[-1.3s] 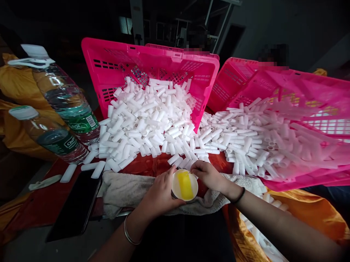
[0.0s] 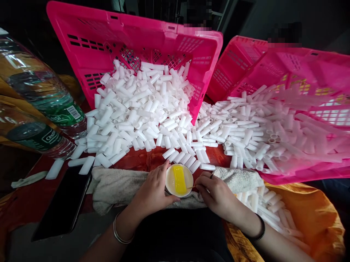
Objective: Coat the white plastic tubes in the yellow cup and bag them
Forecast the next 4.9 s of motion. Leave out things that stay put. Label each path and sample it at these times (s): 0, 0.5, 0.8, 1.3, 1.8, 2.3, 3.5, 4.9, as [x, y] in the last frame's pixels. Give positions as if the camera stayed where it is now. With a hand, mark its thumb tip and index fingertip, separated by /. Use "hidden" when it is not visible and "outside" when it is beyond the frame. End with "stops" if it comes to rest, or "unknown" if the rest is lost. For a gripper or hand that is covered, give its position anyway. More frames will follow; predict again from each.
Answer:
thin wooden stick: [191, 188] [183, 167] stops
wide white plastic tube: hidden hidden hidden [168, 153] [165, 177] [169, 176] [167, 176] [210, 234]
narrow white plastic tube: hidden hidden hidden hidden [193, 175] [186, 172] [185, 174] [221, 232]
left hand: [177, 198]/[170, 160] [177, 197]/[172, 160] [175, 192]/[168, 158] [166, 155]/[169, 153] [171, 183]/[168, 172] [180, 201]/[175, 169] [174, 199]/[172, 169] [218, 236]/[212, 242]
right hand: [202, 182]/[199, 190] [189, 165]/[185, 167] [185, 162]/[185, 161] [217, 149]/[216, 147] [199, 178]/[193, 167] [192, 176]/[187, 167] [192, 177]/[188, 175] [226, 217]/[225, 233]

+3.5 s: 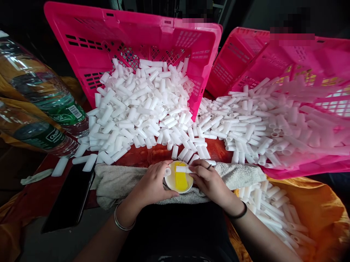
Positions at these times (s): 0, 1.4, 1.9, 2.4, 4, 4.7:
paper cup with yellow sponge: [179, 178] [179, 176] [179, 176] [179, 176] [185, 186] [194, 180]
thin wooden stick: [181, 164] [181, 164] [181, 164] [181, 164] [190, 175] [200, 170]
wide white plastic tube: [167, 172] [208, 226] hidden hidden hidden hidden
narrow white plastic tube: [185, 170] [220, 224] hidden hidden hidden hidden
wide white plastic tube: hidden hidden hidden [154, 165] [175, 186] [187, 180]
left hand: [175, 194]/[173, 165] [217, 228]/[212, 234] [173, 145]/[174, 136] [150, 170]/[156, 165] [181, 207]/[176, 183] [194, 200]/[188, 175]
right hand: [192, 172]/[188, 170] [224, 208]/[223, 224] [224, 181]/[220, 169] [202, 173]/[205, 139] [182, 158]/[179, 144] [174, 150]/[174, 149]

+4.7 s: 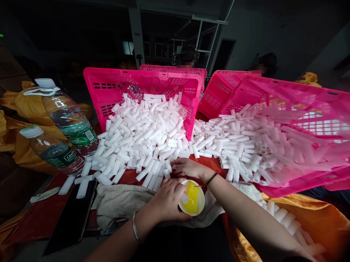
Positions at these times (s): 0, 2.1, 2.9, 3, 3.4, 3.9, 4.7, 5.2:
paper cup with yellow sponge: [191, 198] [187, 180] [189, 183] [188, 183] [188, 184] stops
thin wooden stick: [196, 187] hidden [190, 171] hidden hidden hidden hidden hidden
wide white plastic tube: [184, 198] [177, 182] [179, 179] [179, 180] [181, 180] [179, 182] [180, 181] [189, 187]
narrow white plastic tube: hidden [192, 163] [202, 174] [198, 175] [194, 179] [194, 180] [194, 182] [205, 188]
left hand: [191, 221]/[185, 193] [182, 198]/[178, 178] [182, 194]/[181, 175] [184, 198]/[183, 174] [186, 199]/[184, 174] [184, 202]/[183, 177] [185, 201]/[182, 178] [183, 186]/[187, 180]
right hand: [172, 168]/[172, 167] [197, 162]/[191, 162] [209, 175]/[201, 168] [204, 179]/[198, 169] [199, 182]/[194, 176] [200, 183]/[197, 182] [203, 188]/[198, 189] [205, 187]/[199, 183]

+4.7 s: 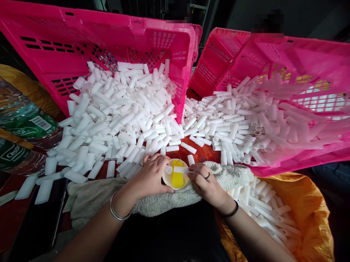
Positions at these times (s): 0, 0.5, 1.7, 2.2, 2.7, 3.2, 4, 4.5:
wide white plastic tube: [168, 170] [177, 179] [175, 203] [174, 210] [187, 214] hidden hidden hidden
narrow white plastic tube: [183, 170] [194, 181] [192, 202] [188, 205] [195, 210] hidden hidden hidden
wide white plastic tube: hidden hidden hidden hidden hidden [157, 172] [150, 175] [167, 170]
narrow white plastic tube: hidden hidden hidden hidden hidden hidden [195, 159] [180, 172]
left hand: [174, 190]/[170, 166] [170, 179]/[175, 171] [172, 209]/[176, 195] [175, 216]/[178, 206] [187, 217]/[189, 214] [153, 176]/[157, 172] [149, 181]/[154, 170] [175, 194]/[172, 163]
right hand: [193, 177]/[187, 178] [195, 180]/[188, 175] [195, 202]/[188, 199] [186, 193]/[187, 205] [192, 191]/[196, 209] unknown

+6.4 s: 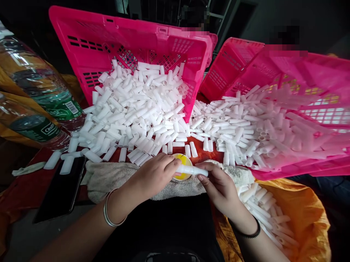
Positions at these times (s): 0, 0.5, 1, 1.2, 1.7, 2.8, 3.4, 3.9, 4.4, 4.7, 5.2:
wide white plastic tube: [182, 169] [194, 199] hidden hidden hidden hidden hidden hidden hidden hidden hidden
narrow white plastic tube: [199, 172] [204, 198] hidden hidden hidden hidden hidden hidden hidden hidden hidden
wide white plastic tube: hidden hidden hidden [158, 161] [158, 166] [172, 163] [171, 162] [186, 176] [225, 198] hidden hidden
narrow white plastic tube: hidden hidden hidden hidden [191, 163] [187, 171] [193, 167] [194, 176] [238, 199] hidden hidden
narrow white plastic tube: hidden hidden hidden hidden hidden hidden hidden hidden hidden [215, 145] [204, 156]
left hand: [181, 170]/[182, 164] [196, 205]/[189, 207] [158, 168]/[162, 162] [154, 164]/[156, 165] [156, 168]/[161, 164] [177, 182]/[176, 157] [176, 169]/[173, 158] [185, 178]/[183, 173] [176, 187]/[179, 170] [150, 162]/[150, 160] [153, 163]/[154, 159]
right hand: [198, 176]/[195, 168] [205, 189]/[200, 195] [257, 188]/[248, 189] [214, 155]/[210, 160] [196, 165]/[190, 158] [191, 172]/[189, 167] [197, 173]/[197, 167] [197, 170]/[194, 177] [237, 191]/[239, 200] [217, 145]/[215, 149] [204, 160]/[205, 154]

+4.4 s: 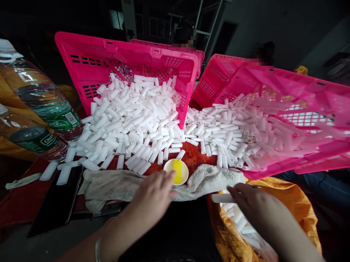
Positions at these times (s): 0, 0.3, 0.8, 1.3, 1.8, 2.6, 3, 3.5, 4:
wide white plastic tube: hidden [149, 166] [152, 166] [153, 176] [159, 174] [169, 169] [169, 169] [178, 173] [191, 197]
narrow white plastic tube: hidden [209, 149] [199, 159] [181, 167] [184, 172] [181, 177] [181, 177] [193, 175] [197, 195]
left hand: [173, 191]/[175, 175] [147, 168]/[148, 167] [150, 170]/[151, 165] [153, 179]/[154, 175] [164, 180]/[161, 174] [173, 187]/[172, 164] [173, 187]/[171, 164] [173, 176]/[172, 170] [189, 202]/[189, 201]
right hand: [229, 190]/[232, 199] [210, 149]/[208, 153] [199, 164]/[199, 158] [189, 170]/[183, 167] [187, 176]/[182, 170] [188, 179]/[185, 176] [190, 182]/[186, 181] [192, 176]/[189, 173] [196, 180]/[201, 197]

